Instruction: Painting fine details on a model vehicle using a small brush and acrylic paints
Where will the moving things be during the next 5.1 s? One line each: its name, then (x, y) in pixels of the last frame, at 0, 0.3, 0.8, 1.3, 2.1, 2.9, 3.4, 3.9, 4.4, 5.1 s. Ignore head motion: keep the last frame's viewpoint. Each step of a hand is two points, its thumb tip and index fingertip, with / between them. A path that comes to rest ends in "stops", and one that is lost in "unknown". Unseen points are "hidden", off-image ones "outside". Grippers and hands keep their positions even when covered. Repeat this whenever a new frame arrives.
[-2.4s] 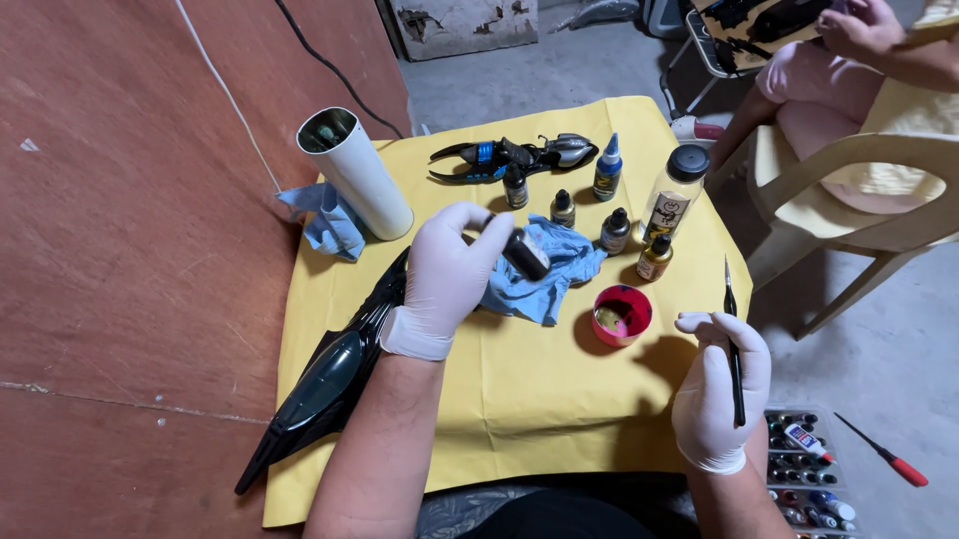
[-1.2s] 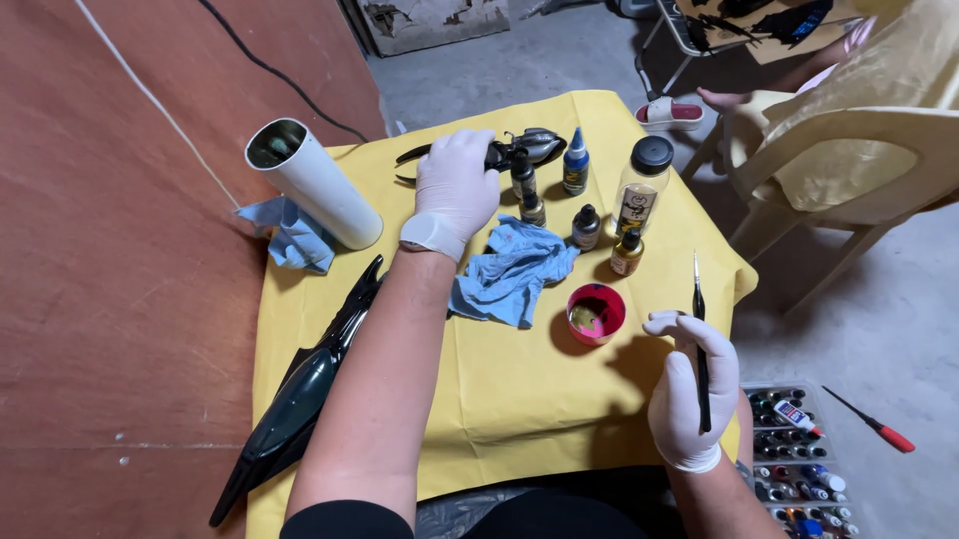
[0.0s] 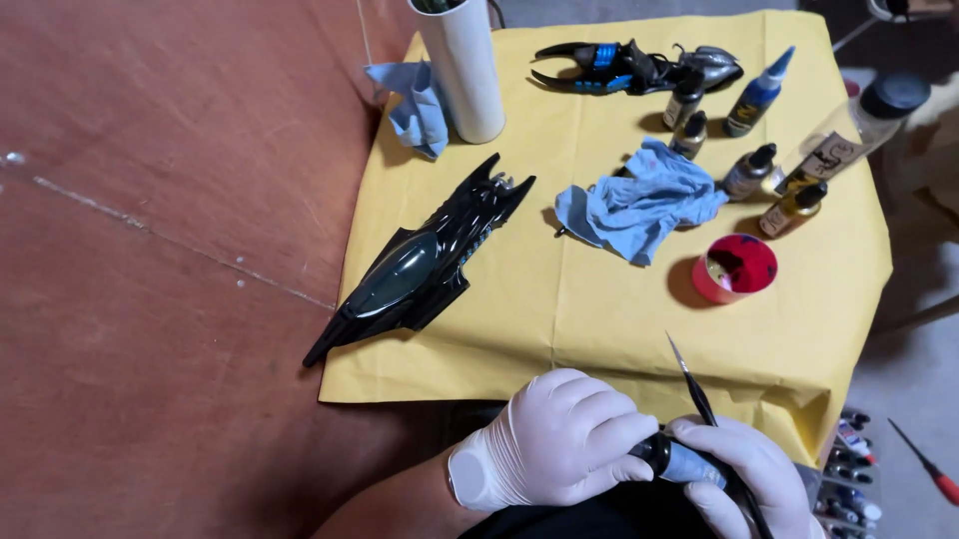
thin black paintbrush: (710, 422) (706, 432) (747, 425) (830, 410) (820, 391) (792, 422) (927, 440) (918, 417) (896, 401) (892, 391)
black paint dropper bottle with pale blue label: (683, 461) (671, 451) (718, 435) (618, 398) (602, 370) (746, 406) (873, 411) (872, 393) (857, 377) (854, 361)
small black bottle cap: hidden hidden (681, 414) (597, 413) (582, 370) (710, 394) (835, 386) (832, 367) (815, 349) (809, 336)
red plastic mixing cup: (736, 268) (736, 268) (736, 268) (736, 268) (736, 268) (736, 268) (743, 271) (723, 265) (722, 254) (722, 251)
left hand: (653, 472)/(641, 424) (649, 442)/(610, 435) (671, 446)/(676, 404) (562, 443)/(581, 427) (568, 411)/(578, 388) (689, 410)/(694, 364) (743, 298)/(756, 204) (709, 288)/(752, 203) (730, 304)/(741, 190) (731, 294)/(733, 181)
right hand: (692, 485)/(684, 429) (670, 479)/(672, 431) (695, 465)/(712, 419) (768, 430)/(799, 392) (760, 411)/(787, 375) (744, 453)/(758, 413) (852, 450)/(898, 420) (836, 427)/(888, 399) (818, 410)/(868, 381) (800, 405)/(862, 375)

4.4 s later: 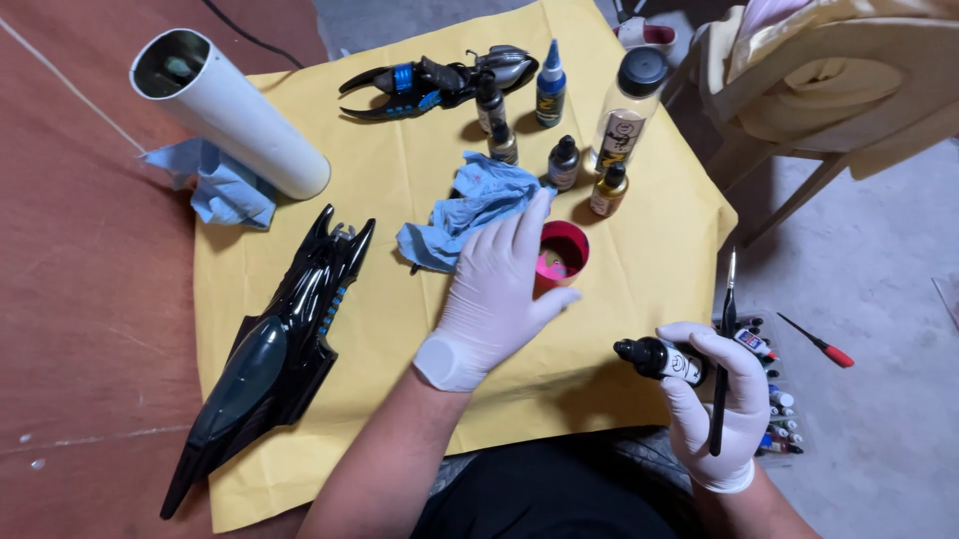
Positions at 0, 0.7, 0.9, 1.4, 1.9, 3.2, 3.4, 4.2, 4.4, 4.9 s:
thin black paintbrush: (724, 353) (721, 342) (723, 334) (654, 330) (672, 312) (654, 248) (648, 228) (583, 222) (579, 218) (578, 215)
black paint dropper bottle with pale blue label: (668, 361) (660, 352) (659, 348) (613, 348) (615, 325) (600, 267) (599, 244) (565, 241) stops
small black bottle cap: (625, 349) (613, 345) (612, 339) (575, 348) (567, 317) (522, 252) (502, 244) stops
left hand: (577, 299)/(546, 193) (574, 290)/(538, 186) (556, 296)/(553, 212) (578, 351)/(574, 333) (575, 335)/(568, 288) (510, 239)/(514, 267) (488, 234)/(495, 259) (484, 237)/(489, 273) stops
right hand: (669, 380)/(699, 341) (657, 378)/(695, 336) (656, 373)/(694, 331) (615, 373)/(620, 325) (607, 352)/(626, 310) (583, 290)/(603, 252) (596, 261)/(601, 223) (564, 248)/(555, 225) stops

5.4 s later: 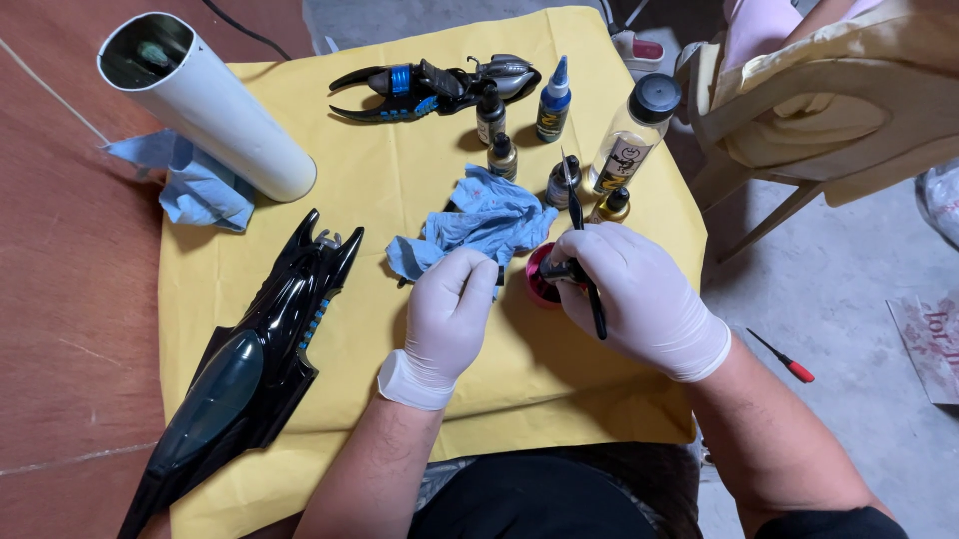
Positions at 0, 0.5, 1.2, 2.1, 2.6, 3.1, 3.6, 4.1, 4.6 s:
thin black paintbrush: (581, 243) (579, 244) (592, 251) (683, 408) (713, 447) (719, 428) (736, 430) (733, 400) (764, 356)
black paint dropper bottle with pale blue label: (563, 269) (563, 270) (568, 270) (617, 398) (638, 429) (646, 423) (665, 418) (678, 411) (597, 222)
small black bottle cap: (499, 275) (501, 276) (504, 269) (566, 397) (589, 422) (597, 415) (621, 401) (633, 401) (608, 300)
left hand: (484, 261)/(489, 294) (486, 261)/(490, 293) (504, 269)/(508, 256) (557, 380)/(553, 400) (600, 442)/(592, 399) (610, 441)/(609, 393) (632, 417)/(632, 387) (651, 419)/(651, 391) (562, 231)/(592, 209)
right hand: (560, 270)/(556, 256) (561, 271)/(558, 259) (570, 281)/(566, 260) (637, 424)/(639, 419) (640, 458)/(662, 431) (638, 444)/(672, 432) (654, 439)/(691, 435) (660, 434)/(702, 413) (821, 377)/(766, 333)

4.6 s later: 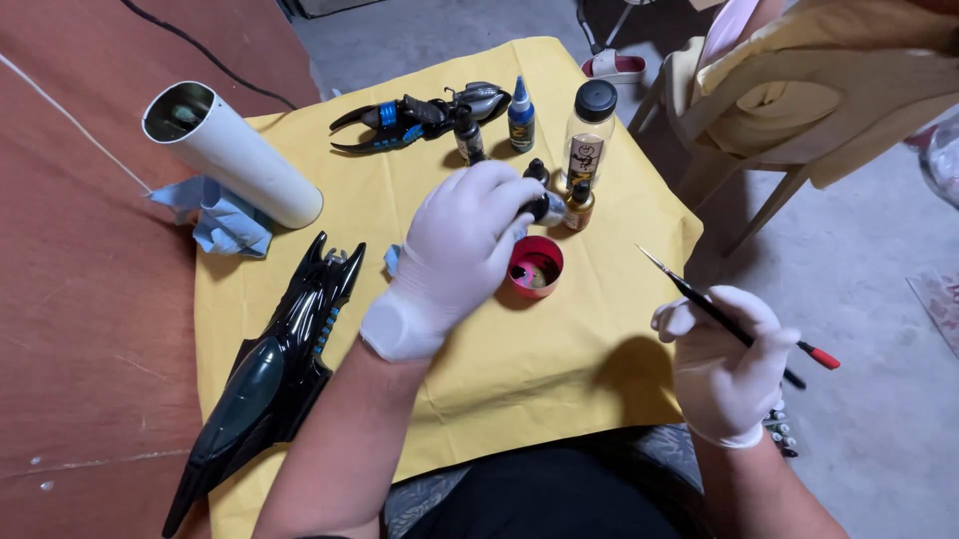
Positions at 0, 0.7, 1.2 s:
thin black paintbrush: (716, 314) (687, 297) (605, 279)
small black bottle cap: (571, 278) (544, 190) (545, 190)
left hand: (517, 219)/(539, 198) (535, 203)/(551, 168) (536, 303)/(511, 204)
right hand: (767, 326)/(715, 294) (715, 308)/(690, 284) (581, 278)/(587, 265)

